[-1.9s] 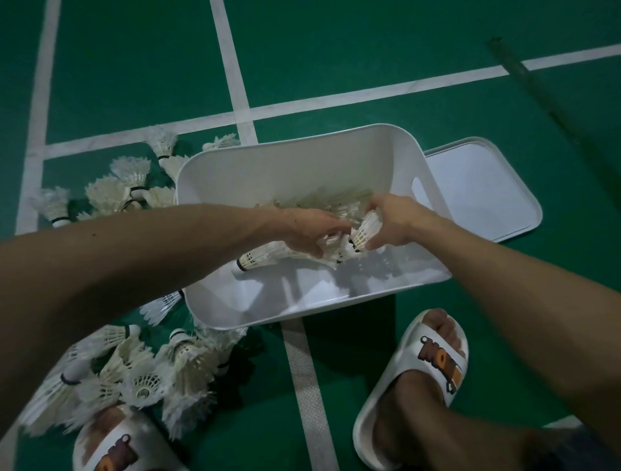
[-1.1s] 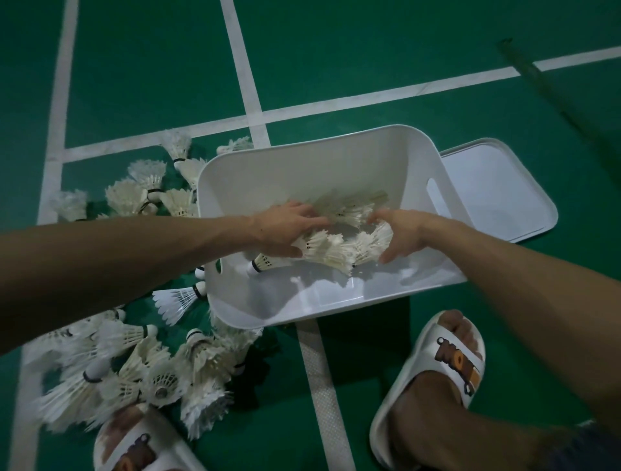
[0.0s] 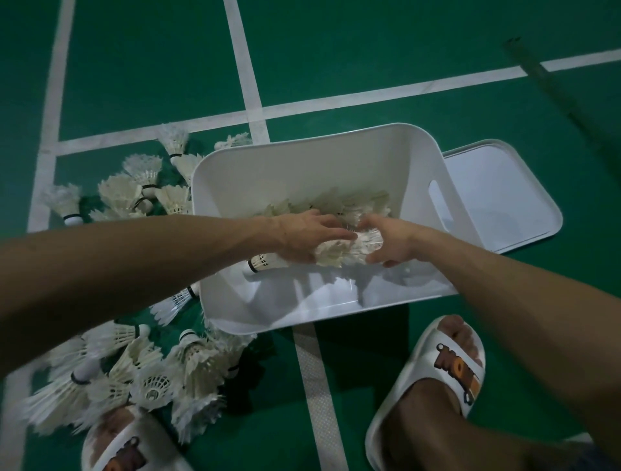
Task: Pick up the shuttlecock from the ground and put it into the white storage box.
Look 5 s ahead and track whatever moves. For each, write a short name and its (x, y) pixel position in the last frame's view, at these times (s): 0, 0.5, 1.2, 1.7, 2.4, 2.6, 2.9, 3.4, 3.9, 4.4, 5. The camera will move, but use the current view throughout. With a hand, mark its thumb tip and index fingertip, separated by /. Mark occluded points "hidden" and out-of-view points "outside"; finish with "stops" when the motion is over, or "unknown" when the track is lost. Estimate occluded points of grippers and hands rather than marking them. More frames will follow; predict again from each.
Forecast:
nested stack of shuttlecocks: (320, 253) (311, 253) (311, 250) (306, 254) stops
feather shuttlecock: (367, 245) (364, 250) (370, 243) (381, 245) stops
white shuttlecock: (173, 306) (173, 306) (173, 306) (173, 306) (173, 306) (155, 307) (165, 307) (146, 276) (156, 186) (311, 242) (277, 297)
feather shuttlecock: hidden hidden hidden hidden hidden hidden hidden (111, 343) (110, 263) (254, 244) (266, 214)
feather shuttlecock: hidden hidden hidden hidden hidden hidden hidden (102, 333) (90, 247) (233, 213) (250, 202)
left hand: (318, 258)/(357, 231) (277, 257)/(316, 236) (283, 255)/(321, 231) (297, 234)/(302, 202) (105, 305)/(114, 285) (116, 324)/(115, 292) (118, 332)/(112, 293) (116, 346)/(129, 312) (100, 258)/(105, 228) (239, 235)/(248, 201) (258, 215)/(259, 186)
right hand: (364, 259)/(356, 227) (367, 258)/(360, 234) (371, 250)/(378, 229) (363, 211)/(358, 203) (95, 313)/(96, 283) (143, 317)/(131, 288) (163, 310)/(138, 284) (158, 290)/(128, 250) (155, 211)/(149, 154) (307, 260)/(307, 225) (284, 305)/(289, 277)

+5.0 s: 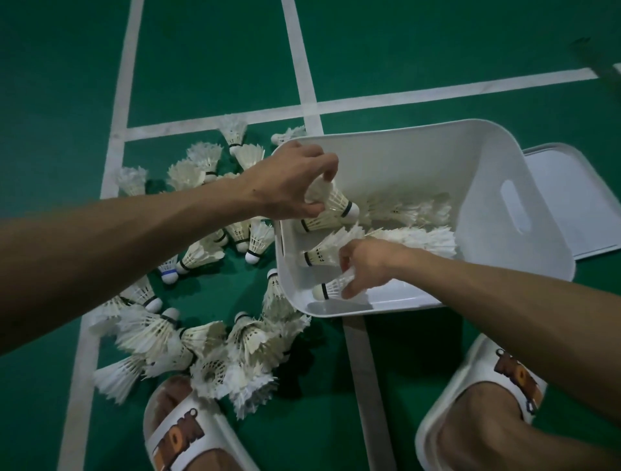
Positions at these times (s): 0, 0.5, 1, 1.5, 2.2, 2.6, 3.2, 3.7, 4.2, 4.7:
feather shuttlecock: (340, 203) (337, 209) (369, 217) (390, 230) (392, 258) (386, 277) (357, 289) (349, 291) stops
feather shuttlecock: (321, 191) (320, 196) (354, 199) (351, 208) (345, 215) (343, 215) (343, 220) (349, 222) (403, 269) (394, 278)
left hand: (328, 204)/(331, 176) (327, 205)/(333, 177) (361, 217)/(365, 189) (349, 237)/(365, 197) (339, 238)/(357, 205) (339, 238)/(355, 205) (339, 241)/(355, 208) (351, 242)/(362, 209) (376, 265)/(380, 230) (339, 279)/(361, 274)
right hand: (341, 296)/(344, 269) (337, 296)/(332, 270) (379, 233)/(381, 203) (380, 246)/(367, 187) (380, 260)/(376, 228) (375, 283)/(394, 270) (366, 297)/(370, 285) (377, 268)/(372, 251) (405, 273)/(378, 223) (390, 280)/(384, 263)

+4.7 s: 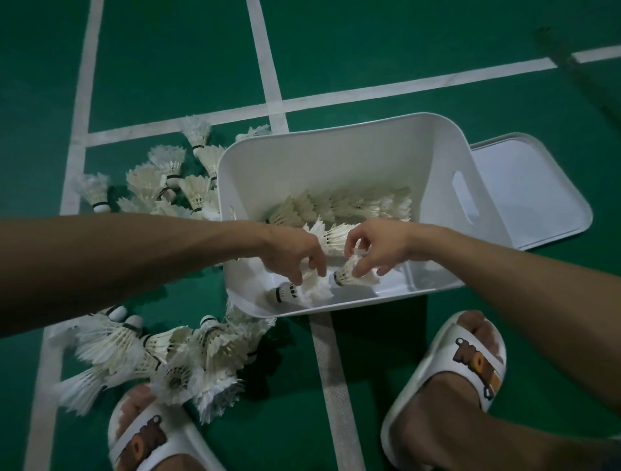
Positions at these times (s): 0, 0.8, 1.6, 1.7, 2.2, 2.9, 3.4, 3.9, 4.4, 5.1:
feather shuttlecock: (353, 273) (322, 288) (328, 287) stops
feather shuttlecock: hidden hidden hidden hidden (168, 225) (209, 194) (189, 198) (183, 117) (382, 187) (355, 279)
feather shuttlecock: hidden hidden hidden hidden (139, 243) (169, 237) (161, 240) (175, 169) (328, 247) (306, 265)
feather shuttlecock: hidden hidden hidden hidden (128, 227) (160, 223) (147, 222) (143, 143) (319, 223) (303, 247)
left hand: (302, 277)/(325, 271) (295, 287)/(321, 271) (303, 280)/(321, 260) (300, 265)/(319, 247) (121, 229)/(133, 208) (167, 236)/(166, 211) (148, 227)/(156, 198) (153, 157)/(164, 103) (327, 225)/(355, 192) (312, 248)/(329, 229)
right hand: (352, 275)/(346, 258) (340, 290)/(325, 272) (345, 265)/(346, 255) (336, 246)/(342, 236) (131, 203)/(136, 192) (209, 228)/(202, 211) (200, 186)/(173, 163) (189, 143)/(182, 91) (379, 209)/(382, 167) (349, 294)/(351, 266)

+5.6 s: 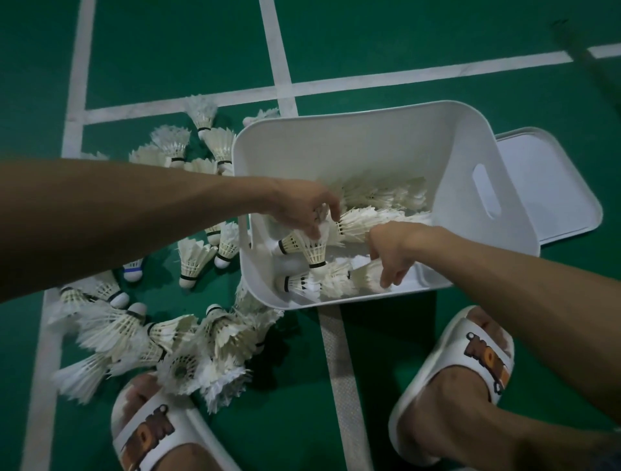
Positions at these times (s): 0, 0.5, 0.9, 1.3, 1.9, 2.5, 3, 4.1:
feather shuttlecock: (315, 253) (315, 250) (322, 247) (367, 228) (428, 257) (403, 255) (380, 271) (376, 275)
feather shuttlecock: (312, 234) (312, 234) (320, 226) (349, 200) (345, 239) (343, 241) (346, 236) (394, 231)
left hand: (322, 237)/(339, 218) (322, 235)/(338, 215) (327, 231)/(347, 211) (360, 215)/(362, 194) (365, 241)/(374, 214) (363, 243)/(374, 220) (360, 237)/(375, 211) (402, 256)/(404, 206)
right hand: (381, 284)/(379, 261) (364, 282)/(361, 263) (377, 285)/(355, 256) (371, 229)/(372, 197) (417, 254)/(397, 240) (410, 267)/(408, 237) (389, 282)/(379, 250) (400, 260)/(384, 209)

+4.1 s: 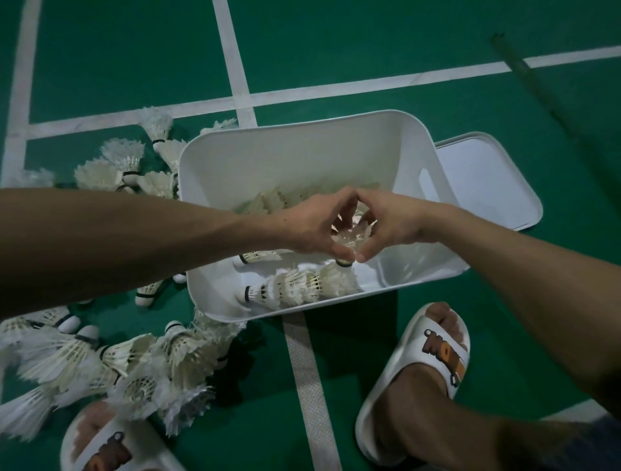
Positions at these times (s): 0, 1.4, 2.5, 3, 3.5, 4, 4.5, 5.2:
feather shuttlecock: (339, 281) (339, 281) (339, 281) (314, 283) (319, 284) (330, 266) (329, 285) (328, 287)
feather shuttlecock: (349, 236) (371, 253) (344, 264) (335, 276) (340, 280) (349, 258) (350, 280) (348, 283)
left hand: (357, 259)/(357, 211) (307, 292)/(347, 268) (293, 276)/(339, 254) (294, 275)/(336, 255) (279, 295)/(322, 261) (298, 276)/(332, 243) (299, 294)/(325, 266) (294, 292)/(324, 271)
right hand: (355, 264)/(339, 215) (366, 268)/(360, 243) (352, 273)/(336, 255) (351, 277)/(330, 263) (342, 292)/(325, 261) (359, 269)/(335, 246) (354, 288)/(334, 265) (351, 296)/(340, 268)

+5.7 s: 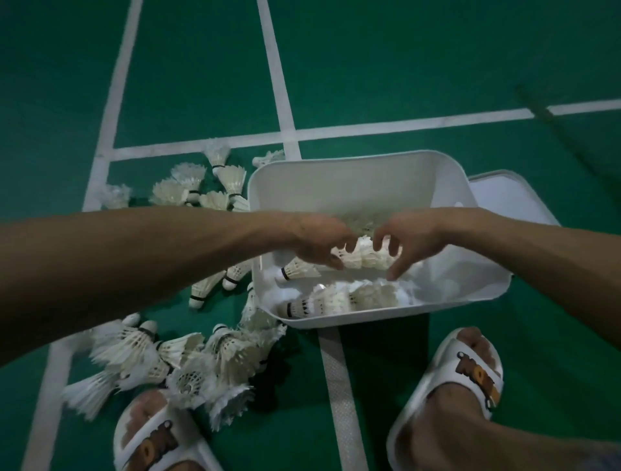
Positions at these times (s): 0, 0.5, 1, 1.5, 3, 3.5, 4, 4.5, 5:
feather shuttlecock: hidden (207, 275) (229, 270) (233, 274) (419, 280) (415, 285) (400, 291) (402, 297) (403, 298)
feather shuttlecock: (203, 291) (203, 291) (201, 281) (173, 265) hidden hidden (330, 272) (317, 287) (317, 286)
left hand: (346, 265)/(351, 249) (178, 219)/(179, 207) (204, 293)/(208, 262) (185, 276)/(183, 246) unknown
right hand: (385, 282)/(375, 252) (195, 223)/(199, 201) (237, 282)/(222, 251) (235, 261)/(227, 249) (437, 293)/(421, 262) (427, 296)/(416, 263) (403, 304)/(392, 268) (414, 302)/(401, 280) (408, 295)/(401, 281)

